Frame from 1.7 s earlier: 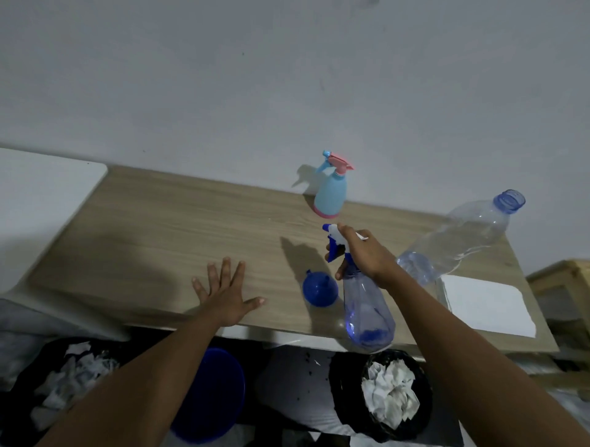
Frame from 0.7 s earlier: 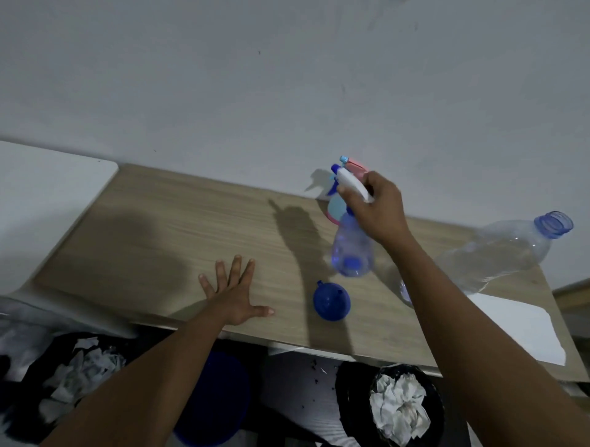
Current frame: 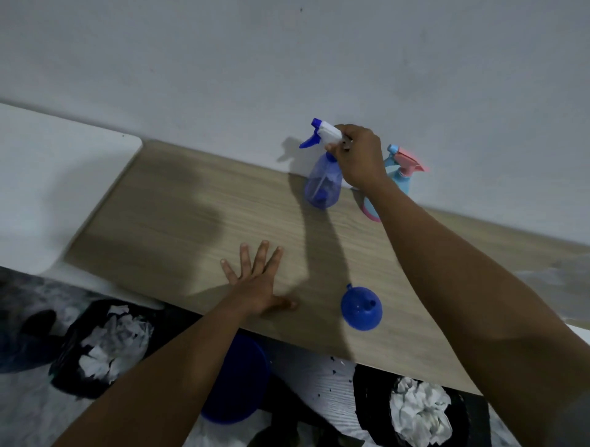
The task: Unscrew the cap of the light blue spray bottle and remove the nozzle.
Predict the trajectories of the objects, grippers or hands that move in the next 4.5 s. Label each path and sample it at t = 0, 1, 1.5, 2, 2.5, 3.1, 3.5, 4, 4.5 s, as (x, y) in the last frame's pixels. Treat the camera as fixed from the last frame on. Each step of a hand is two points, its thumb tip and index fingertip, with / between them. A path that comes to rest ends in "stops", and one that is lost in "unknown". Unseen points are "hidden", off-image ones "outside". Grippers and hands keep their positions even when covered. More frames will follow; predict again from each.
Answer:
light blue bottle with pink base: (391, 191) (388, 191) (386, 197) (381, 261) (400, 340) (423, 389) (425, 403) (422, 388) (433, 392)
pink and blue spray nozzle: (407, 160) (405, 159) (404, 160) (404, 197) (428, 234) (460, 250) (470, 260) (462, 240) (480, 242)
left hand: (298, 307)/(278, 247) (380, 218)/(370, 188) (386, 217)/(375, 183) (378, 281)/(370, 231) (392, 337)/(392, 279) (405, 386)/(404, 296) (406, 406)/(405, 302) (405, 391)/(402, 291) (414, 395)/(410, 290)
right hand: (331, 146)/(332, 132) (426, 174)/(433, 155) (420, 168)/(417, 166) (423, 211)/(416, 210) (424, 256)/(416, 246) (438, 271)/(439, 247) (443, 288)/(449, 262) (452, 279)/(449, 243) (461, 272)/(467, 247)

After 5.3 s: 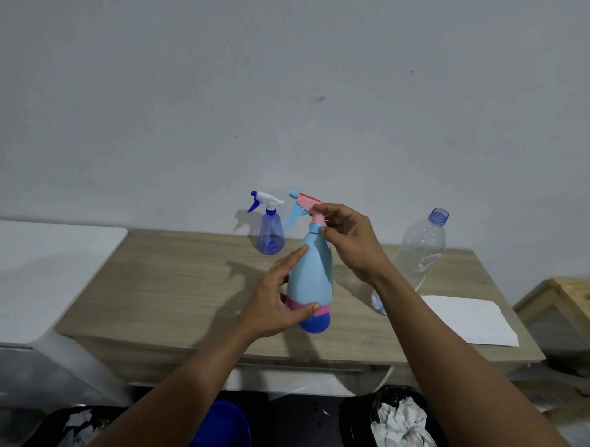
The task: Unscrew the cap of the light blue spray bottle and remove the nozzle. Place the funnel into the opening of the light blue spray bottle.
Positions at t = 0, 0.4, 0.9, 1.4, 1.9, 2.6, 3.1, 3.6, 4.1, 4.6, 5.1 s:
light blue bottle with pink base: (311, 275) (307, 275) (282, 287) (278, 298) (277, 303) (278, 300) (278, 299) (278, 301) stops
pink and blue spray nozzle: (309, 204) (322, 182) (346, 218) (339, 281) (335, 285) stops
blue plastic funnel: (315, 323) (315, 323) (315, 323) (315, 323) (315, 323) (321, 301) (313, 276) (290, 263) (282, 269) stops
large clear mineral water bottle: (417, 255) (417, 255) (417, 255) (417, 255) (417, 255) (417, 255) (417, 255) (417, 255) (417, 255) (417, 255) (404, 248)
left hand: (319, 305)/(304, 247) (314, 307)/(301, 250) (292, 314)/(274, 270) (288, 325)/(273, 286) (280, 324)/(260, 294) (282, 321)/(265, 292) (282, 321)/(264, 290) (280, 321)/(265, 293) (279, 316)/(267, 292) (286, 287)/(262, 257) (289, 284)/(271, 260)
right hand: (320, 227)/(313, 210) (329, 207)/(328, 193) (349, 229)/(357, 215) (342, 285)/(344, 279) (345, 288)/(347, 279) (309, 308)/(321, 289) (310, 261)/(314, 251) (273, 272)/(286, 244) (270, 271)/(285, 244) (398, 254)/(444, 254) (381, 245)/(423, 220)

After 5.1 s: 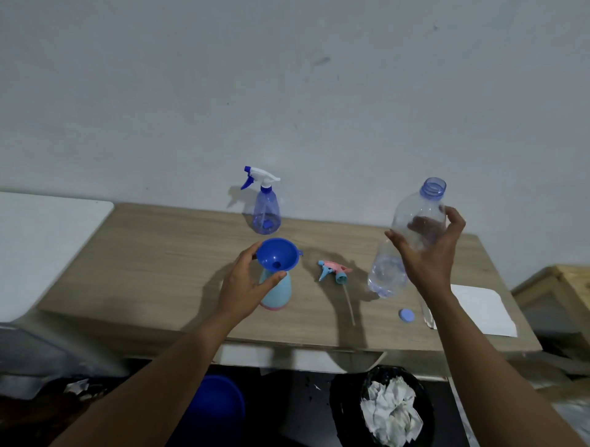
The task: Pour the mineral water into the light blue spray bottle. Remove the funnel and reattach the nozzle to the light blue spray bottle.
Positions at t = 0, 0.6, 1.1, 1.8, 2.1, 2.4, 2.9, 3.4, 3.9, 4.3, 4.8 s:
blue plastic funnel: (277, 255) (277, 255) (277, 255) (277, 255) (277, 255) (277, 255) (277, 255) (277, 255) (277, 254) (304, 231) (313, 298)
large clear mineral water bottle: (410, 237) (358, 278) (368, 278) (389, 275) (373, 280) (400, 261) (419, 258) (423, 253) stops
left hand: (283, 273)/(264, 245) (285, 272)/(267, 245) (285, 272)/(268, 245) (285, 273)/(268, 244) (284, 274)/(266, 246) (285, 277)/(269, 249) (288, 280)/(270, 249) (284, 284)/(257, 245) (280, 296)/(262, 273) (281, 291)/(265, 270) (279, 292)/(265, 268)
right hand: (385, 234)/(433, 208) (324, 284)/(329, 227) (330, 288)/(328, 234) (332, 287)/(326, 232) (332, 285)/(334, 232) (379, 253)/(410, 213) (408, 250)/(454, 227) (374, 249)/(403, 230) (274, 280)/(282, 234) (293, 243)/(315, 215) (312, 314)/(317, 281)

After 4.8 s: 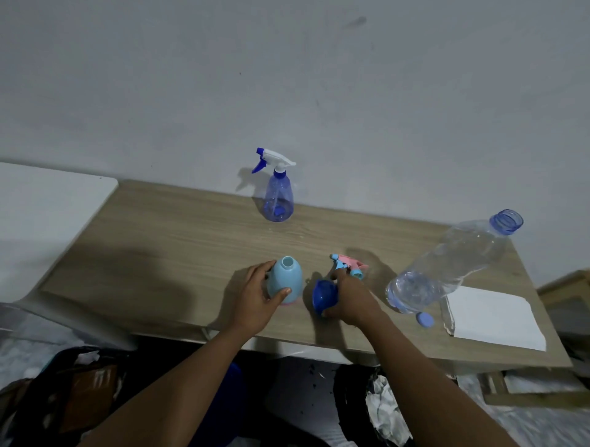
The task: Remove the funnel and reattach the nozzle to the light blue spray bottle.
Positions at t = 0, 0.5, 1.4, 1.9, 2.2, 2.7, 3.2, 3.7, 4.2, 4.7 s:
light blue bottle with pink base: (285, 279) (285, 279) (295, 271) (308, 268) (313, 262) (319, 262) (339, 270) (330, 254) (336, 244) (339, 243)
pink and blue spray nozzle: (348, 263) (348, 261) (367, 193) (382, 107) (338, 156) (334, 180) (342, 171) (339, 162) (359, 145) (371, 147)
left hand: (288, 289)/(275, 262) (288, 291)/(275, 263) (301, 287)/(286, 244) (314, 282)/(297, 232) (320, 275)/(300, 224) (327, 268)/(306, 217) (354, 284)/(325, 222) (338, 263)/(316, 208) (342, 254)/(320, 213) (342, 249)/(332, 206)
right hand: (323, 314)/(330, 279) (357, 261)/(362, 257) (364, 208)/(377, 199) (364, 135)/(396, 117) (330, 181)/(353, 157) (328, 214)/(346, 175) (334, 207)/(360, 165) (337, 193)/(358, 155) (369, 168)/(374, 145) (360, 170)/(373, 127)

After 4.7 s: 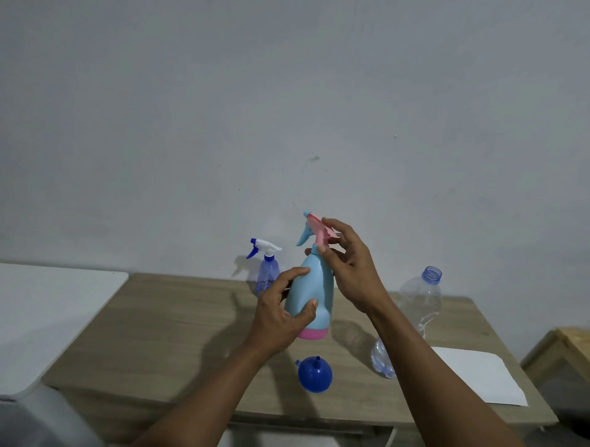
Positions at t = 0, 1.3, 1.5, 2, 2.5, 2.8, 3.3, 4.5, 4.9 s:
light blue bottle with pink base: (312, 295) (309, 296) (307, 294) (306, 290) (303, 285) (302, 287) (304, 288) (303, 291) (305, 284)
left hand: (315, 300)/(304, 269) (314, 304)/(305, 272) (314, 303)/(303, 271) (312, 299)/(302, 268) (308, 295)/(300, 264) (309, 297)/(300, 266) (309, 301)/(301, 271) (315, 309)/(290, 269) (316, 297)/(294, 259)
right hand: (317, 243)/(321, 219) (315, 250)/(317, 228) (315, 249)/(316, 227) (315, 245)/(315, 225) (311, 246)/(312, 216) (315, 242)/(315, 214) (312, 249)/(316, 225) (308, 256)/(321, 227) (314, 249)/(326, 221)

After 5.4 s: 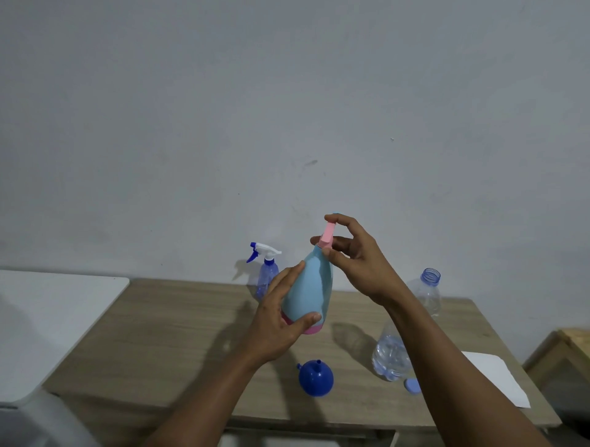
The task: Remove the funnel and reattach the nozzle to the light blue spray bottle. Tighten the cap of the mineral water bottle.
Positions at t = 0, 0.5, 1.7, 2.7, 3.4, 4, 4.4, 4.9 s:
light blue bottle with pink base: (309, 289) (306, 286) (330, 324) (360, 363) (304, 283) stops
pink and blue spray nozzle: (327, 234) (324, 231) (356, 265) (342, 300) (301, 254) stops
left hand: (322, 314)/(299, 263) (319, 310)/(296, 263) (301, 349)/(289, 315) (268, 398)/(241, 348) (267, 400)/(242, 346) (266, 400)/(241, 348) (270, 395)/(256, 362) (391, 343)/(364, 310)
right hand: (322, 248)/(324, 219) (319, 242)/(322, 218) (345, 264)/(338, 263) (336, 297)/(344, 308) (304, 261)/(301, 256) (342, 351)/(342, 338) (409, 398)/(405, 393) (423, 386)/(420, 387)

